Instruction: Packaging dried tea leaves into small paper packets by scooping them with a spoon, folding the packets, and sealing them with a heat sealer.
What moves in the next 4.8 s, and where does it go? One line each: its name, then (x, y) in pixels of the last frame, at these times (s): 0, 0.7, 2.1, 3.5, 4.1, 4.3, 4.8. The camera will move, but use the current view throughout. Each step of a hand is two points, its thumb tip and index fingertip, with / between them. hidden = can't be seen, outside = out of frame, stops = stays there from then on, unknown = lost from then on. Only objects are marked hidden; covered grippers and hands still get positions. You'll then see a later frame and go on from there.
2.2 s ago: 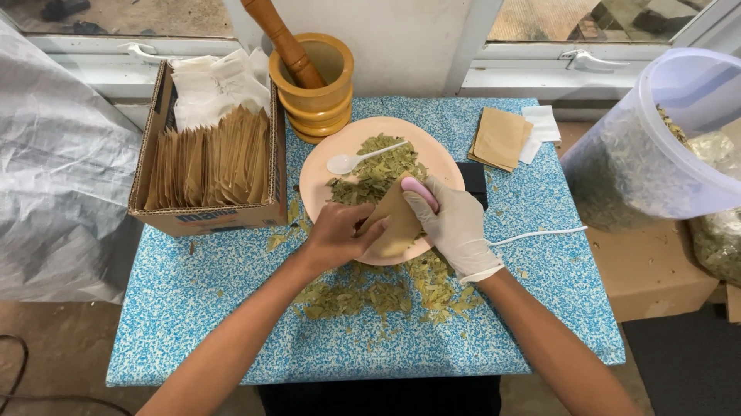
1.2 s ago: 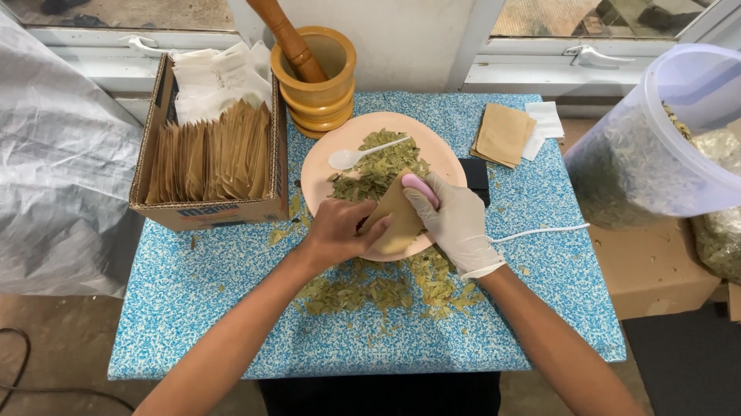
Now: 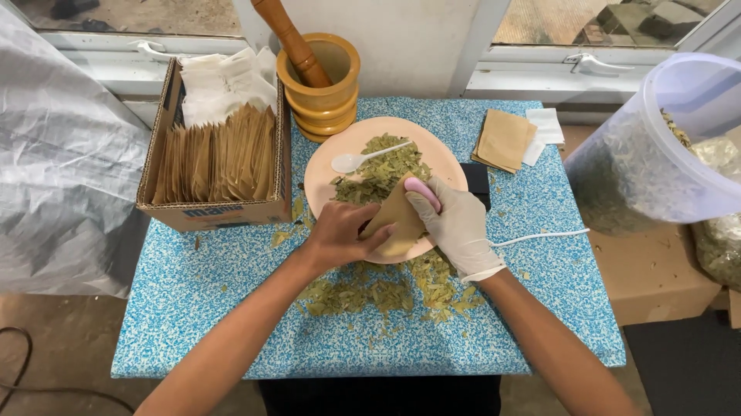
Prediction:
brown paper packet: (397, 221) (397, 221) (396, 210) (385, 210) (383, 209) (379, 213) (380, 220)
pink corded heat sealer: (424, 194) (424, 195) (429, 196) (421, 202) (416, 202) (414, 207) (412, 209)
left hand: (393, 227)/(370, 233) (395, 226)/(371, 234) (394, 216)/(391, 213) (395, 215)/(392, 210) (394, 216)/(397, 199) (399, 221)/(396, 182) (397, 212)/(402, 211)
right hand: (409, 196)/(424, 205) (407, 194)/(421, 200) (419, 196)/(422, 198) (404, 202)/(415, 205) (400, 202)/(412, 206) (396, 211)/(410, 208) (396, 211)/(409, 211)

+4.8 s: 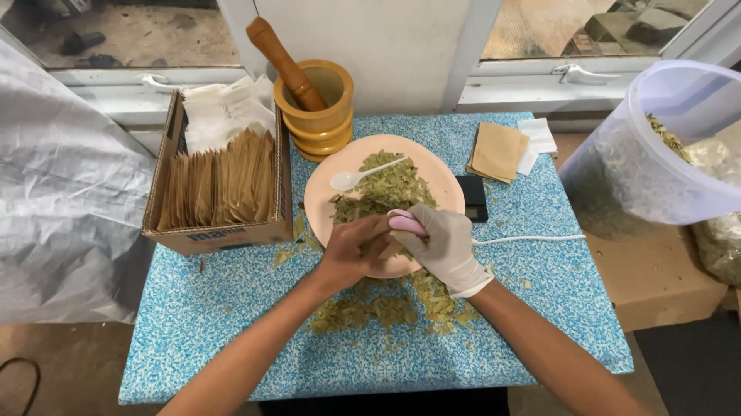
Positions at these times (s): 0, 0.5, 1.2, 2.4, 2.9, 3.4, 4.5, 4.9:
brown paper packet: (377, 237) (377, 237) (380, 234) (379, 237) (386, 224) (377, 220) (373, 222) (369, 232)
pink corded heat sealer: (409, 224) (410, 224) (413, 224) (410, 228) (419, 218) (422, 210) (418, 217) (408, 225)
left hand: (394, 229)/(399, 227) (392, 230)/(394, 226) (394, 237)/(392, 217) (394, 237)/(407, 233) (393, 228)/(398, 233) (374, 216)/(376, 222) (374, 219)/(373, 221) (380, 218)/(384, 210)
right hand: (393, 227)/(407, 226) (396, 227)/(408, 226) (398, 224)/(410, 224) (397, 232)/(408, 228) (394, 241)/(417, 193) (402, 216)/(409, 196) (405, 221)/(414, 223) (396, 233)/(410, 234)

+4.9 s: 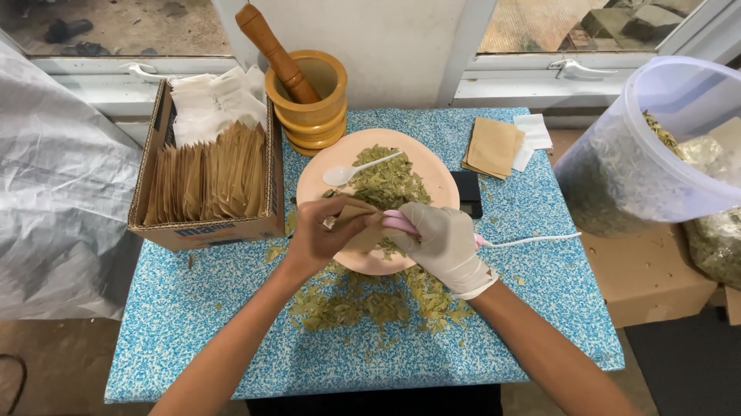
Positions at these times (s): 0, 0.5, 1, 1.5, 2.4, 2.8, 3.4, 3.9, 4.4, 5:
left hand: (373, 214)/(378, 206) (362, 208)/(362, 203) (357, 200)/(355, 195) (365, 207)/(365, 208) (374, 218)/(376, 216) (377, 230)/(382, 207) (389, 242)/(390, 215) (390, 239)/(388, 221) (390, 235)/(390, 215) (371, 218)/(374, 211)
right hand: (389, 229)/(404, 230) (390, 227)/(402, 228) (398, 222)/(412, 226) (393, 222)/(408, 221) (390, 222)/(408, 232) (390, 222)/(403, 228) (382, 243)/(401, 237) (386, 234)/(403, 238) (383, 229)/(398, 232) (390, 228)/(405, 227)

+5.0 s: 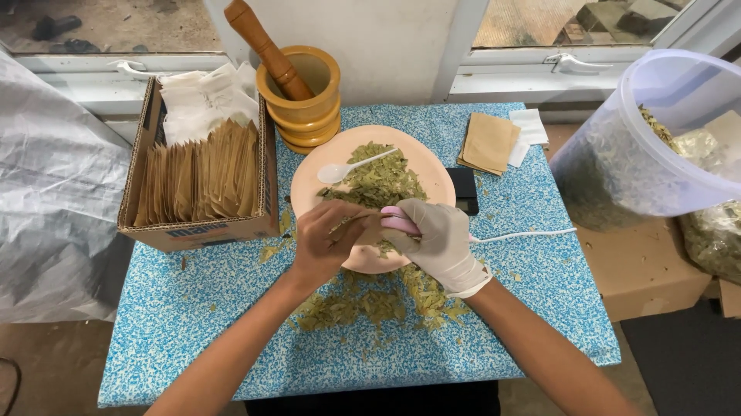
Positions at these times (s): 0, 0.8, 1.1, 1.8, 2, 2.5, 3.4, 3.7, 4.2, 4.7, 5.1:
left hand: (365, 217)/(368, 209) (374, 222)/(378, 212) (375, 223)/(377, 212) (375, 225)/(378, 215) (376, 224)/(377, 215) (379, 229)/(378, 220) (381, 233)/(378, 228) stops

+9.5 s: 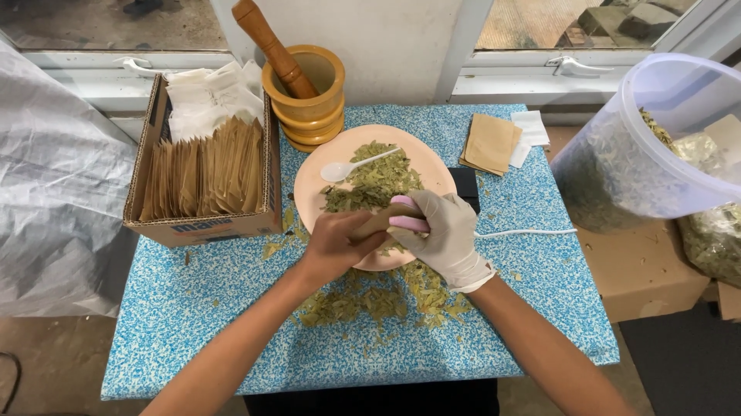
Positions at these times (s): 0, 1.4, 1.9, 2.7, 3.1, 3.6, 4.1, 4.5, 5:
left hand: (385, 230)/(381, 229) (391, 234)/(365, 249) (391, 234)/(366, 248) (394, 233)/(373, 246) (394, 233)/(373, 245) (395, 233)/(374, 245) (394, 233)/(378, 244) (393, 233)/(380, 243) (385, 231)/(393, 217)

